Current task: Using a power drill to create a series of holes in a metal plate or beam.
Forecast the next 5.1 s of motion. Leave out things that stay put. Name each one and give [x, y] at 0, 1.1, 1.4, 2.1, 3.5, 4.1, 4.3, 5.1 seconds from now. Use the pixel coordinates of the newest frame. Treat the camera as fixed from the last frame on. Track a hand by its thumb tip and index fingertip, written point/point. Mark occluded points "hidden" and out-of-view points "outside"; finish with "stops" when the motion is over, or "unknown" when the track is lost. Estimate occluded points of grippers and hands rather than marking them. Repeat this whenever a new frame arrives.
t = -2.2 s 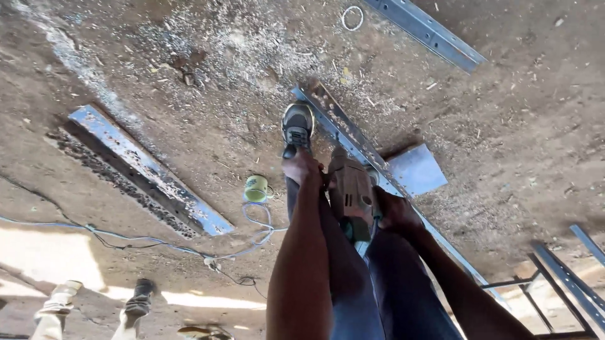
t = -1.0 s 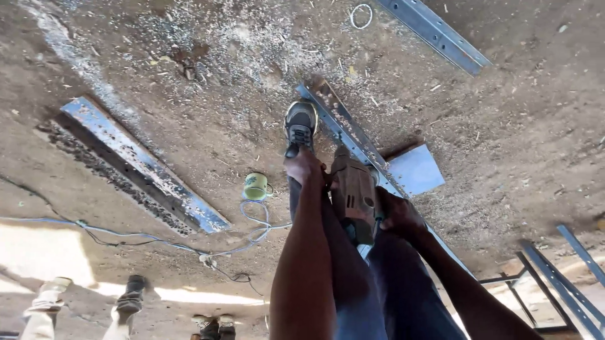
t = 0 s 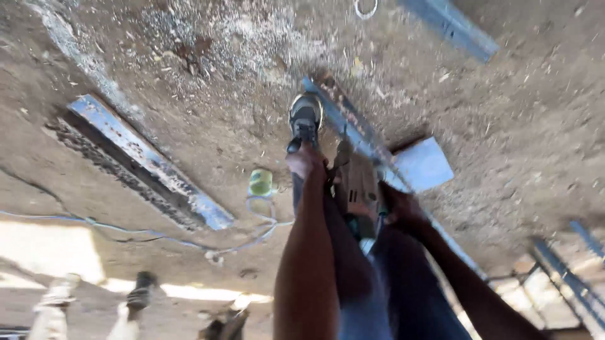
left hand: [307, 140]/[306, 142] [307, 141]/[304, 146] [311, 139]/[314, 142] [318, 140]/[319, 143] [317, 139]/[313, 142] [314, 141]/[305, 141] [310, 143]/[301, 142] [311, 142]/[305, 138]
right hand: [375, 220]/[377, 177] [376, 224]/[380, 177] [379, 221]/[382, 177] [388, 218]/[385, 178] [384, 221]/[382, 180] [383, 220]/[381, 181] [380, 221]/[378, 180] [377, 224]/[378, 180]

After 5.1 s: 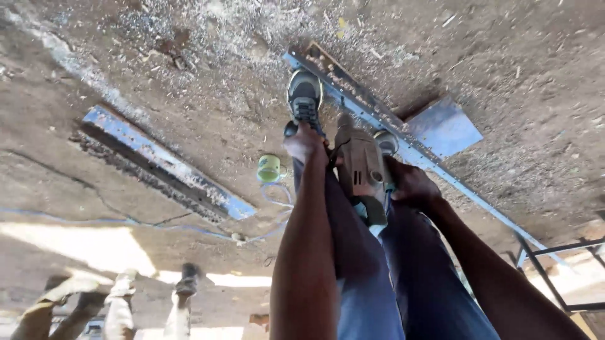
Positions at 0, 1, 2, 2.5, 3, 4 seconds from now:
grey and green power drill: [361, 170] [384, 209] [349, 177] [343, 170] [344, 171] [343, 159]
left hand: [301, 125]/[295, 122] [311, 155]/[313, 158] [287, 124]/[289, 126] [277, 120]/[281, 125] [284, 119]/[287, 123] [272, 115]/[272, 119]
right hand: [382, 201]/[380, 155] [422, 214]/[411, 184] [384, 181]/[366, 160] [372, 179]/[360, 161] [373, 179]/[364, 158] [372, 169]/[368, 154]

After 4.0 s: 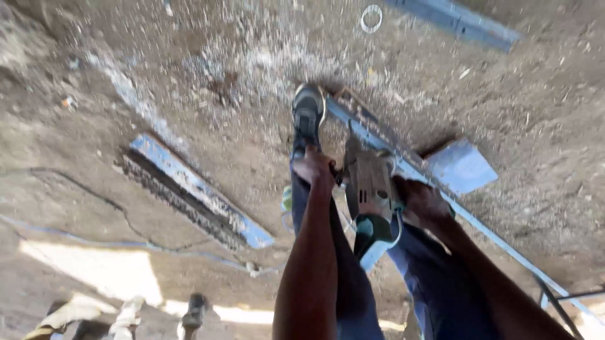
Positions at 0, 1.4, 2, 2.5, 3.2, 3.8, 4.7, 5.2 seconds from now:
grey and green power drill: [370, 190] [367, 185] [367, 186] [365, 176] [373, 181] [355, 180] [356, 179] [358, 187]
left hand: [308, 148]/[307, 151] [307, 147]/[311, 150] [318, 135]/[309, 140] [317, 128]/[308, 130] [320, 124]/[313, 127] [312, 129]/[309, 134] [313, 125]/[307, 132] [301, 140]/[313, 129]
right hand: [396, 200]/[393, 186] [394, 214]/[391, 173] [397, 216]/[394, 176] [388, 216]/[384, 178] [396, 211]/[395, 172] [387, 212]/[385, 176] stops

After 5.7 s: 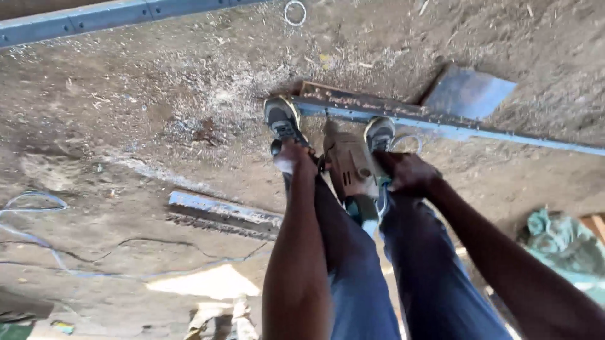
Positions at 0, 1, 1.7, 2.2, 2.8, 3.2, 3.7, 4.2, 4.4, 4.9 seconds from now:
grey and green power drill: [351, 170] [357, 165] [357, 166] [354, 164] [351, 170] [345, 173] [330, 149] [372, 194] [367, 192] [352, 174]
left hand: [287, 143]/[285, 148] [285, 142]/[289, 148] [285, 143]/[287, 145] [292, 140]/[290, 146] [287, 141]/[289, 146] [285, 153]/[288, 142] [275, 147]/[280, 148] [310, 169]/[304, 173] [298, 169]/[293, 170] [282, 156]/[276, 152]
right hand: [387, 192]/[379, 149] [389, 195]/[377, 149] [383, 195]/[377, 151] [390, 186]/[379, 147] [385, 191]/[376, 148] [387, 188]/[374, 148] [387, 172]/[381, 155] [416, 208]/[397, 171] [408, 195]/[383, 168] [388, 166]/[366, 150]

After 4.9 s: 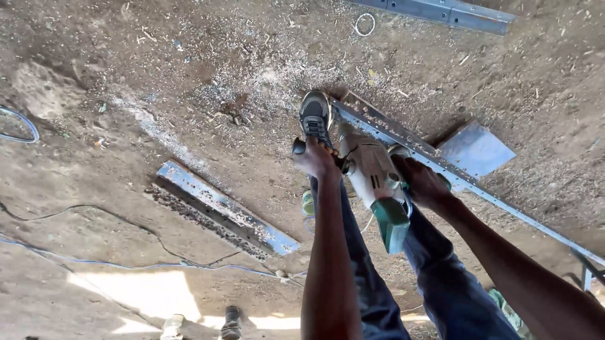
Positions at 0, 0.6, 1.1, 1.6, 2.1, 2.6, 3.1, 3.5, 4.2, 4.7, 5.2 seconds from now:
grey and green power drill: [374, 178] [374, 178] [379, 177] [365, 176] [360, 166] [362, 164] [372, 159] [371, 157] [369, 156] [374, 157] [374, 153]
left hand: [315, 141]/[307, 138] [313, 145]/[314, 146] [314, 146]/[313, 145] [301, 149]/[301, 159] [297, 147]/[298, 154] [297, 148]/[301, 153] [306, 137]/[309, 143] [307, 135]/[308, 146] [307, 135]/[307, 143] [309, 133]/[309, 140] [311, 139]/[309, 148]
right hand: [406, 182]/[391, 161] [405, 181]/[391, 161] [407, 181]/[393, 160] [405, 170]/[393, 152] [401, 176]/[386, 152] [401, 180]/[389, 148] [413, 181]/[398, 145] [407, 175]/[395, 136] [406, 176]/[391, 137] [408, 173]/[395, 138] [402, 173]/[391, 139]

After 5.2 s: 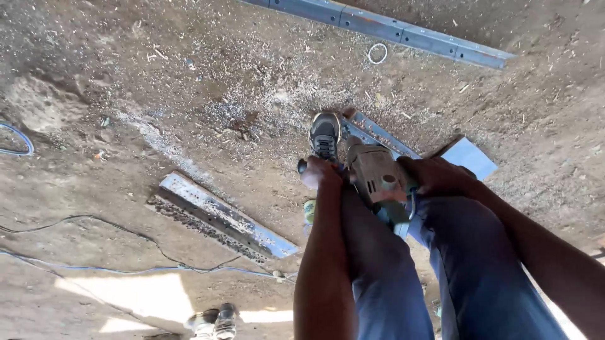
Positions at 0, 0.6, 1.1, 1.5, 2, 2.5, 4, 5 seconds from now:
grey and green power drill: [377, 178] [378, 179] [376, 180] [380, 175] [355, 161] [401, 200] [408, 334] [357, 267]
left hand: [316, 163]/[313, 170] [316, 153]/[316, 164] [330, 170]/[321, 169] [311, 160]/[315, 161] [324, 166]/[324, 173] [330, 182]/[328, 191] [345, 328]/[346, 332] [310, 266]/[312, 271]
right hand: [405, 200]/[393, 164] [409, 199]/[394, 158] [405, 201]/[395, 159] [409, 199]/[394, 160] [402, 149]/[390, 134] [432, 212]/[422, 178] [441, 333]/[418, 313] [382, 259]/[364, 246]

